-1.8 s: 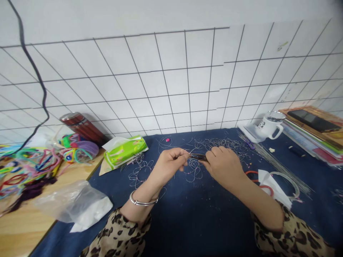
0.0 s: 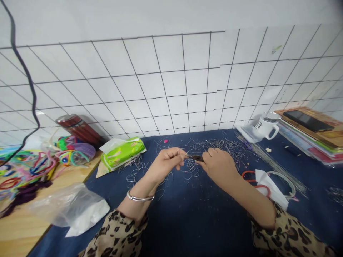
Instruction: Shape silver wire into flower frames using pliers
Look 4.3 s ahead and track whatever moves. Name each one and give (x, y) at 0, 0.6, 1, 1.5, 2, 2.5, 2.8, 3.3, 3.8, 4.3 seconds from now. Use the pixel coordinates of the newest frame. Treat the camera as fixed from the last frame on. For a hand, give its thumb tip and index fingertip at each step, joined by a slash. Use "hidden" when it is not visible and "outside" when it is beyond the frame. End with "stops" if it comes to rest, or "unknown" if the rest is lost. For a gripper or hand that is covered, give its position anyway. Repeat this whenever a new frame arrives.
yellow-handled pliers: (198, 158) (198, 161) (196, 176) (200, 172) (199, 171) (199, 171) (195, 180) stops
silver wire flower frame: (189, 166) (190, 171) (188, 188) stops
left hand: (185, 156)/(187, 159) (187, 159)/(189, 160) (184, 176)/(186, 176) (182, 178)/(184, 175) (183, 180)/(184, 175) stops
right hand: (199, 161)/(208, 162) (199, 164)/(206, 164) (196, 180)/(203, 178) (198, 175)/(206, 176) (198, 175)/(204, 175) (197, 174)/(204, 174) (195, 183)/(201, 181) (200, 182)/(202, 182) (197, 182)/(201, 181) (197, 182)/(201, 180)

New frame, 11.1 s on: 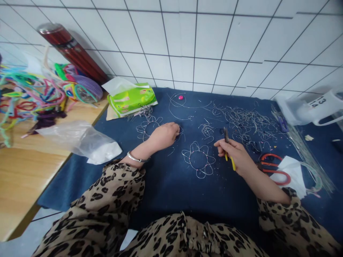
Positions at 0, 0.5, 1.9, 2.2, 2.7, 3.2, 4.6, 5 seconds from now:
yellow-handled pliers: (228, 146) (228, 145) (225, 159) (227, 161) (228, 159) (226, 155) (237, 148) (234, 150)
short bent silver wire piece: (182, 134) (186, 129) (212, 162) (213, 164) (208, 154) hidden hidden hidden
short curved silver wire piece: hidden hidden hidden hidden hidden hidden (183, 134) (207, 149)
left hand: (176, 133)/(178, 134) (182, 130)/(181, 130) (212, 161)/(213, 164) (212, 165)/(211, 164) (201, 154)/(201, 153) (172, 129)/(174, 126) (181, 133)/(181, 133) (204, 149)/(207, 147)
right hand: (222, 142)/(216, 145) (223, 143)/(217, 145) (216, 162)/(219, 165) (217, 162)/(217, 164) (216, 158)/(216, 159) (216, 154)/(216, 156) (234, 138)/(224, 141) (222, 150)/(218, 147)

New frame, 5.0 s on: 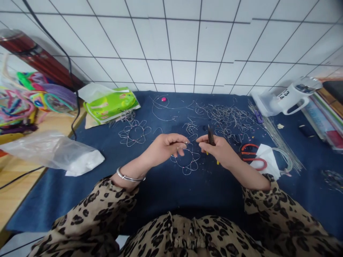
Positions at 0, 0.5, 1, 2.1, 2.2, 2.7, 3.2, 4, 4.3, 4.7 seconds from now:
yellow-handled pliers: (212, 143) (212, 142) (211, 144) (209, 143) (209, 143) (202, 159) (206, 157) (201, 164) stops
short curved silver wire piece: (188, 144) (198, 144) (198, 147) (198, 147) (198, 146) (189, 132) (188, 133) (189, 136) (191, 138) (192, 138)
left hand: (184, 144)/(188, 143) (196, 143)/(198, 144) (197, 147)/(197, 148) (199, 145)/(196, 146) (198, 145)/(196, 146) (187, 132)/(188, 130) (185, 132)/(187, 134) (185, 133)/(187, 136) (188, 136)/(190, 138) (186, 136)/(190, 136)
right hand: (201, 144)/(199, 142) (202, 143)/(201, 145) (201, 146)/(201, 148) (199, 147)/(199, 148) (200, 146)/(199, 148) (203, 144)/(194, 160) (209, 144)/(195, 158) (201, 151)/(193, 167) (200, 154)/(195, 174) (203, 152)/(199, 173)

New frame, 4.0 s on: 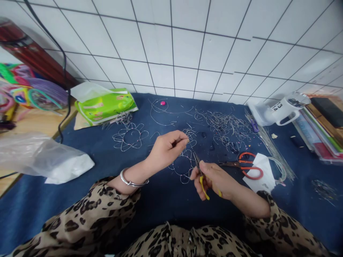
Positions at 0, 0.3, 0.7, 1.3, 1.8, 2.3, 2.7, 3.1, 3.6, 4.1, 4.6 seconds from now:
yellow-handled pliers: (201, 173) (201, 174) (203, 173) (205, 170) (202, 168) (203, 167) (207, 168) (204, 172) (205, 169) (205, 169) (204, 166)
short curved silver wire piece: (190, 144) (193, 147) (193, 146) (196, 146) (195, 147) (194, 148) (193, 147) (196, 150) stops
left hand: (187, 141)/(188, 144) (190, 144)/(191, 147) (187, 144)/(191, 144) (189, 149)/(193, 148) (191, 148)/(192, 151) (191, 148)/(191, 152) (189, 146)/(189, 147) (190, 150)/(193, 149) stops
right hand: (202, 161)/(193, 177) (201, 163)/(196, 184) (204, 162)/(199, 183) (205, 161)/(202, 180) (202, 164)/(202, 184) (201, 166)/(203, 183) (205, 159)/(202, 176) (203, 169)/(196, 183) (205, 168)/(199, 184) (205, 167)/(200, 184) (203, 169)/(202, 184)

